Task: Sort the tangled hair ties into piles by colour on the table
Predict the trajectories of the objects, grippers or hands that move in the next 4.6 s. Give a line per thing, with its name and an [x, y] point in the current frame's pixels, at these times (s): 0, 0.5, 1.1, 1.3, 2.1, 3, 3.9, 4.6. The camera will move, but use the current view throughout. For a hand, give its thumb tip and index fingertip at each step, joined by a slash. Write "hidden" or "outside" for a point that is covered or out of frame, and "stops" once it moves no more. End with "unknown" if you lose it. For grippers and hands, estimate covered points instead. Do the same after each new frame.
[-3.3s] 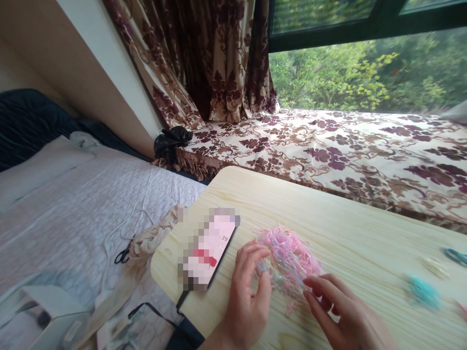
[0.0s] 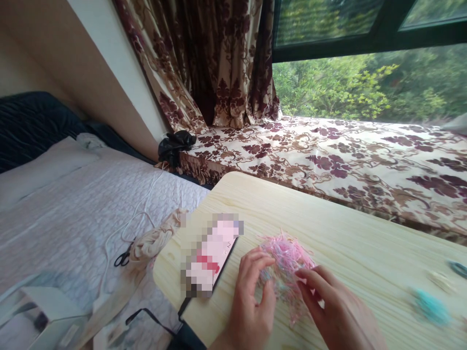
small pink hair tie: hidden hidden hidden hidden [298, 282] [325, 302] [456, 314] hidden
right hand: [298, 281]/[295, 276] [300, 281]/[296, 278] [299, 279]/[295, 282] [299, 278]/[295, 286] [301, 281]/[297, 290] [335, 306]/[325, 306] [460, 316]/[450, 312] [458, 348]/[443, 336]

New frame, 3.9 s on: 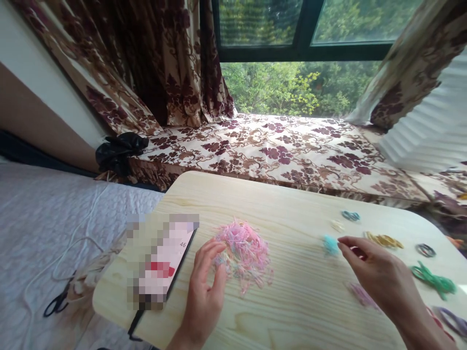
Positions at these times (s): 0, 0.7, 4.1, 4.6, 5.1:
left hand: [219, 262]/[225, 246] [219, 262]/[225, 246] [238, 215]/[236, 212] [210, 266]/[218, 248] [211, 267]/[218, 250]
right hand: [339, 242]/[337, 242] [334, 263]/[332, 259] unknown

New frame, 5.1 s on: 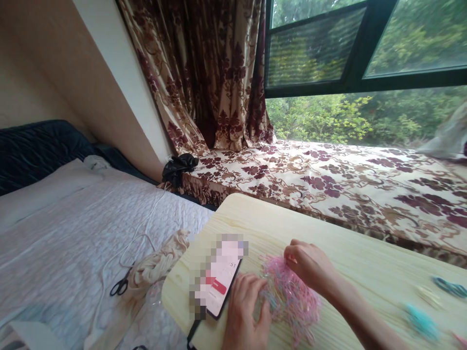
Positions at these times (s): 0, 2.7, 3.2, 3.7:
mustard yellow hair tie: hidden [339, 340] outside outside
right hand: [279, 261]/[280, 251] [341, 340]/[337, 344] unknown

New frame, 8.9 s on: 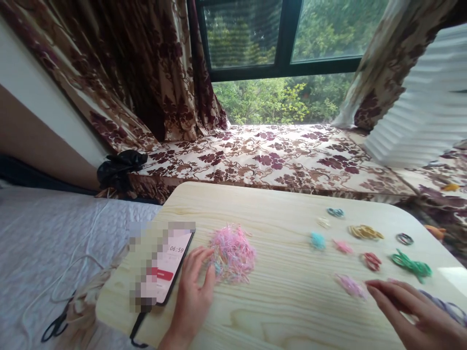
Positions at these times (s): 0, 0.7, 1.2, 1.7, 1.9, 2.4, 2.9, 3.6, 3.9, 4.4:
small pink hair tie: hidden hidden hidden hidden hidden hidden hidden [248, 255] [247, 253] [257, 256]
left hand: [210, 263]/[213, 251] [210, 263]/[213, 250] [208, 263]/[214, 249] [206, 265]/[213, 249] [206, 264]/[212, 247] [200, 263]/[207, 244] [201, 263]/[208, 246] [204, 263]/[210, 246] stops

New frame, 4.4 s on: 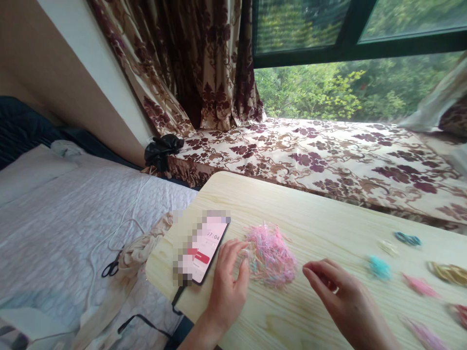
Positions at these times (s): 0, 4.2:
right hand: [305, 265]/[302, 276] [412, 264]/[405, 263]

